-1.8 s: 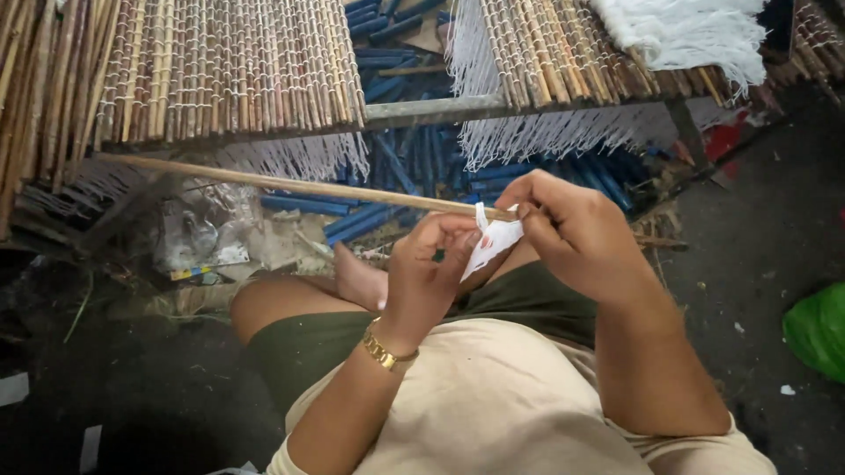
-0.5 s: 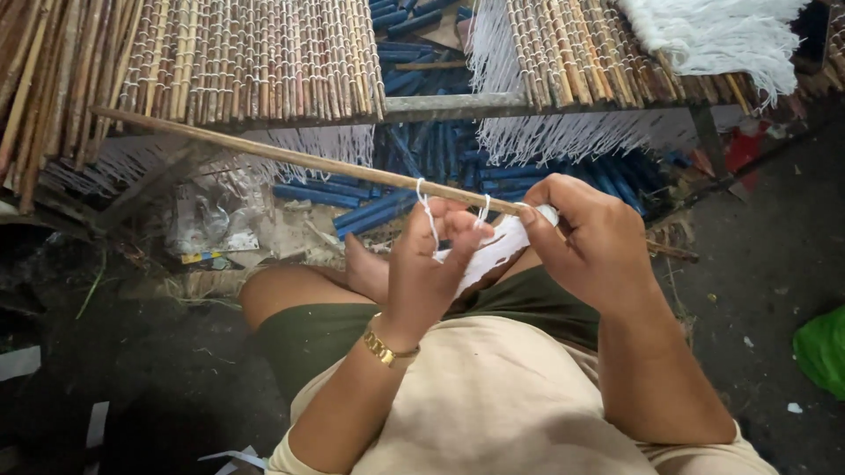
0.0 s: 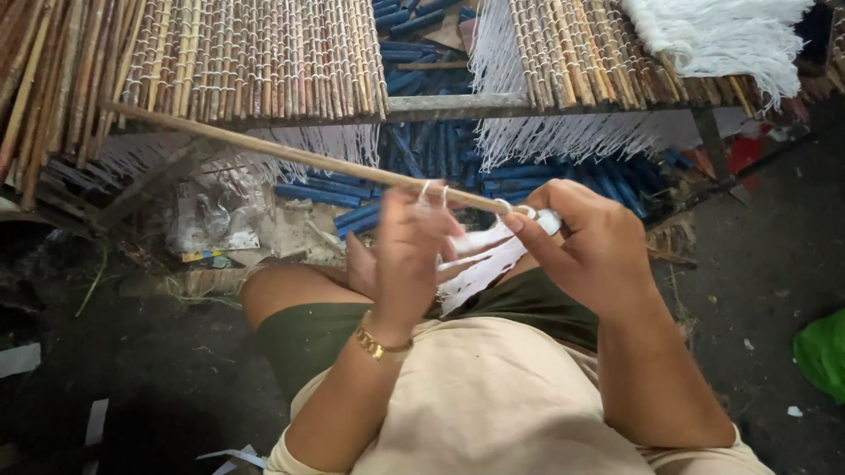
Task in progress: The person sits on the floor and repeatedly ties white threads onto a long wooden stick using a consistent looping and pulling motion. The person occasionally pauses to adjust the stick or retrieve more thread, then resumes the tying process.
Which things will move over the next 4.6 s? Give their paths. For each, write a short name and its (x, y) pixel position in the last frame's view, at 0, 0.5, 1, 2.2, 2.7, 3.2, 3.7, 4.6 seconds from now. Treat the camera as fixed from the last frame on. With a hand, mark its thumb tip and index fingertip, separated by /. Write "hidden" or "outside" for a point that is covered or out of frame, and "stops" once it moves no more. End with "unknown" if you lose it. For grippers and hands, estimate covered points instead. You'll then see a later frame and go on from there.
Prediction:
brown wooden stick: (396, 179) (395, 188) (431, 196) (417, 155) (464, 26) (347, 162) (310, 161) (257, 152)
small bundle of white threads: (491, 257) (505, 243) (493, 240) (522, 233) (586, 173) (483, 231) (493, 238) (489, 233)
left hand: (463, 223)/(432, 194) (504, 230)/(499, 220) (434, 214)/(427, 219) (293, 179)/(292, 152) (345, 229)/(359, 231) (425, 176)/(451, 165) (461, 210)/(477, 208) (455, 205)/(452, 197)
right hand: (515, 213)/(528, 219) (533, 204)/(517, 220) (530, 215)/(535, 209) (559, 186)/(572, 179) (627, 110)/(642, 109) (530, 196)/(525, 190) (545, 208)/(524, 192) (533, 195)/(517, 200)

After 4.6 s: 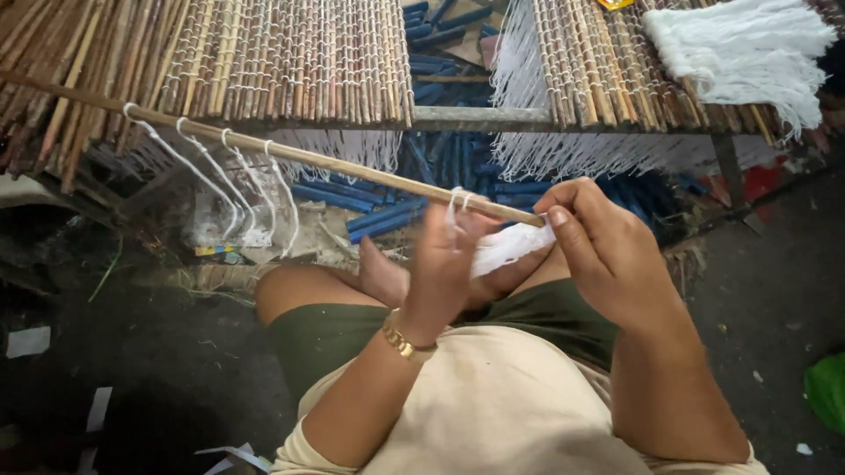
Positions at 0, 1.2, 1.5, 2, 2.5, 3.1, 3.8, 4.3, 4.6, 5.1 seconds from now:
brown wooden stick: (297, 154) (293, 159) (324, 163) (331, 155) (325, 150) (303, 135) (377, 155) (416, 74) (414, 122) (334, 156)
small bundle of white threads: (512, 245) (515, 251) (517, 252) (518, 252) (518, 249) (515, 246) (517, 237) (585, 199) (548, 231) (515, 242)
left hand: (481, 216)/(477, 209) (483, 220)/(486, 227) (444, 215)/(451, 215) (440, 205)/(433, 201) (454, 219)/(446, 212) (459, 204)/(466, 222) (340, 191)/(361, 201) (382, 209)/(396, 202) (441, 174)/(447, 126) (497, 208)/(510, 194)
right hand: (560, 211)/(542, 215) (541, 223)/(555, 227) (565, 223)/(562, 216) (570, 220)/(565, 218) (569, 218)/(564, 218) (542, 214)/(545, 217) (563, 200)/(567, 191) (624, 144)/(636, 142) (598, 184)/(607, 174) (547, 223)/(536, 214)

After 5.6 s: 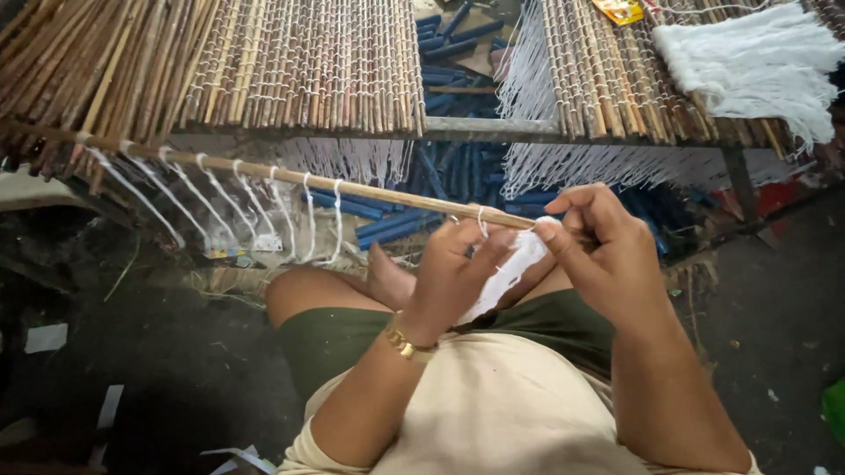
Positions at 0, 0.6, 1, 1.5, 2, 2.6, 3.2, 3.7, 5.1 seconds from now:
brown wooden stick: (291, 177) (287, 130) (285, 126) (289, 161) (296, 143) (284, 150) (278, 147) (286, 136) (296, 125)
small bundle of white threads: (512, 268) (511, 260) (521, 255) (524, 259) (530, 263) (518, 265) (513, 269) (505, 249) (528, 242)
left hand: (510, 236)/(508, 234) (504, 217)/(506, 218) (520, 230)/(520, 229) (501, 228)/(503, 229) (476, 208)/(478, 216) (465, 223)/(448, 218) (447, 213)/(458, 224) (349, 193)/(363, 183) (536, 239)/(528, 229)
right hand: (547, 226)/(551, 210) (553, 220)/(539, 205) (529, 236)/(539, 214) (549, 217)/(547, 228) (547, 218)/(568, 221) (542, 215)/(525, 203) (544, 214)/(522, 207) (547, 216)/(540, 206) (553, 203)/(538, 191)

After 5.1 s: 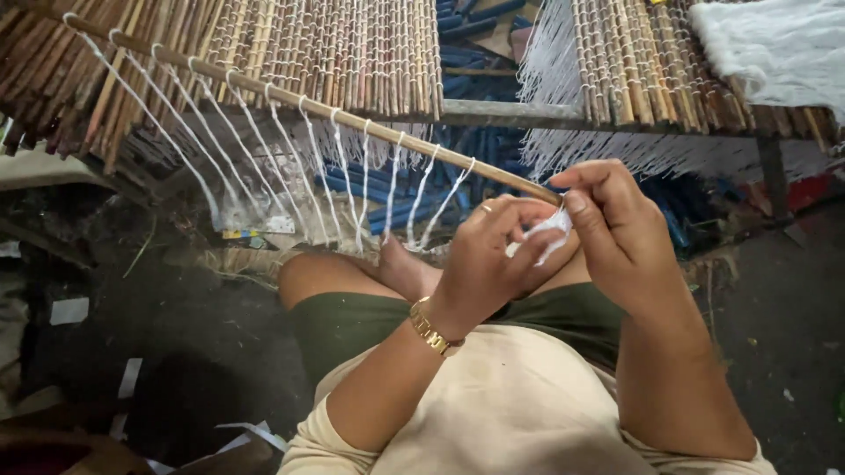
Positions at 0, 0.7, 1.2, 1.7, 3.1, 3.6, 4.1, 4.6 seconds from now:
brown wooden stick: (310, 106) (296, 125) (303, 141) (353, 140) (324, 123) (330, 111) hidden hidden
small bundle of white threads: (548, 235) (527, 253) (586, 274) (577, 280) stops
left hand: (557, 232)/(549, 221) (523, 208)/(534, 202) (453, 187)/(471, 179) (506, 216)/(517, 205) (527, 211)/(529, 210) (495, 194)/(516, 213) (455, 242)/(468, 261) (445, 237)/(462, 258)
right hand: (577, 195)/(561, 181) (558, 209)/(550, 195) (684, 261)/(679, 257) (649, 226)/(631, 216) (584, 219)/(578, 201) (601, 203)/(570, 180) unknown

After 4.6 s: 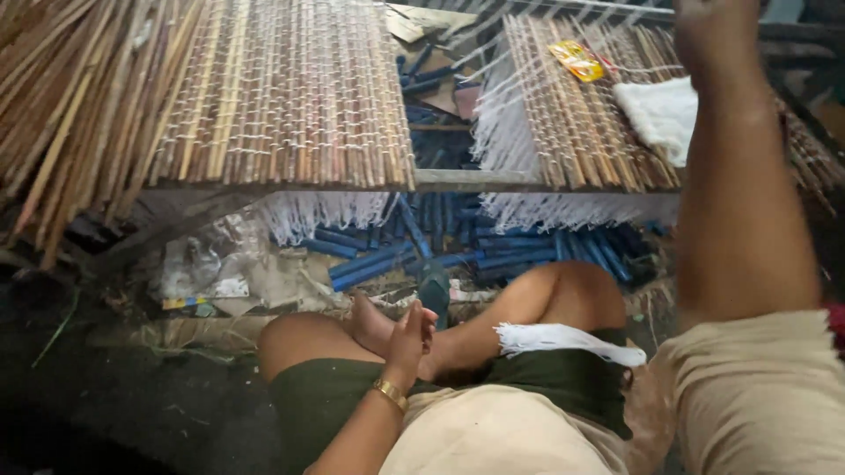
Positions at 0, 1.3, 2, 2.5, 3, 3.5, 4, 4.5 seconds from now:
brown wooden stick: hidden (400, 89) hidden hidden hidden (413, 108) stops
small bundle of white threads: (568, 339) (568, 339) (568, 339) (601, 333) (547, 320) (346, 296) hidden hidden
left hand: (415, 300)/(433, 319) (425, 302)/(439, 318) (432, 298)/(445, 311) (459, 298)/(472, 312) (516, 318)/(505, 273) (370, 287)/(363, 279) (363, 284)/(356, 276) (359, 288)/(353, 280)
right hand: outside/(676, 7) (417, 153)/(417, 145) (663, 325)/(655, 310) (642, 333)/(636, 331) (538, 305)/(525, 293) (223, 217)/(217, 209) (165, 190)/(164, 190) (138, 193)/(166, 193)

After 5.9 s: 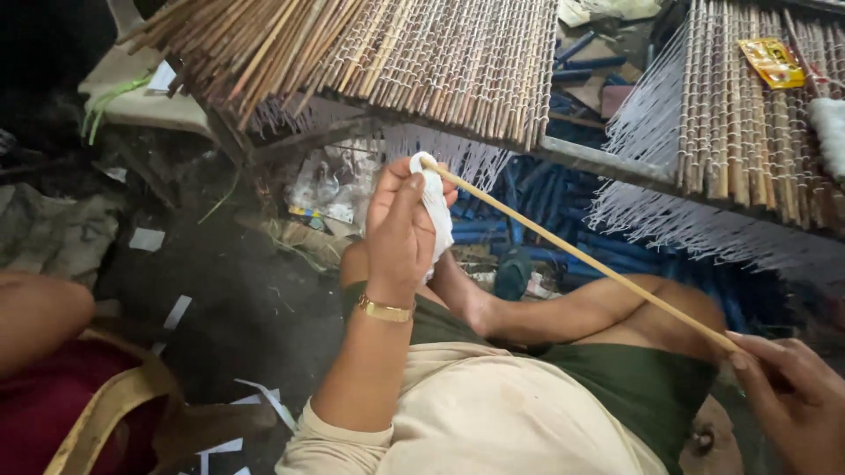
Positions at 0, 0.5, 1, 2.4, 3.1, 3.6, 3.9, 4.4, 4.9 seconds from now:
pale wooden stick: (588, 260) (599, 265) (559, 244) (539, 216) (529, 211) (538, 201) (539, 208) (537, 203) (549, 211)
small bundle of white threads: (434, 211) (431, 183) (503, 227) (622, 298) (619, 302) (627, 294) (608, 298) (623, 301) (613, 295)
left hand: (416, 176)/(417, 166) (435, 183)/(430, 167) (503, 206)/(523, 199) (615, 291)/(630, 291) (606, 276)/(613, 279) (620, 295)/(621, 288) (566, 256)/(571, 256) (614, 295)/(608, 282) (583, 266)/(587, 261)
right hand: (738, 356)/(732, 331) (752, 359)/(755, 333) (722, 342)/(711, 331) (649, 293)/(650, 288) (634, 290)/(645, 288) (660, 283)/(652, 280) (647, 285)/(649, 287) (661, 278)/(645, 280) (650, 288)/(653, 276)

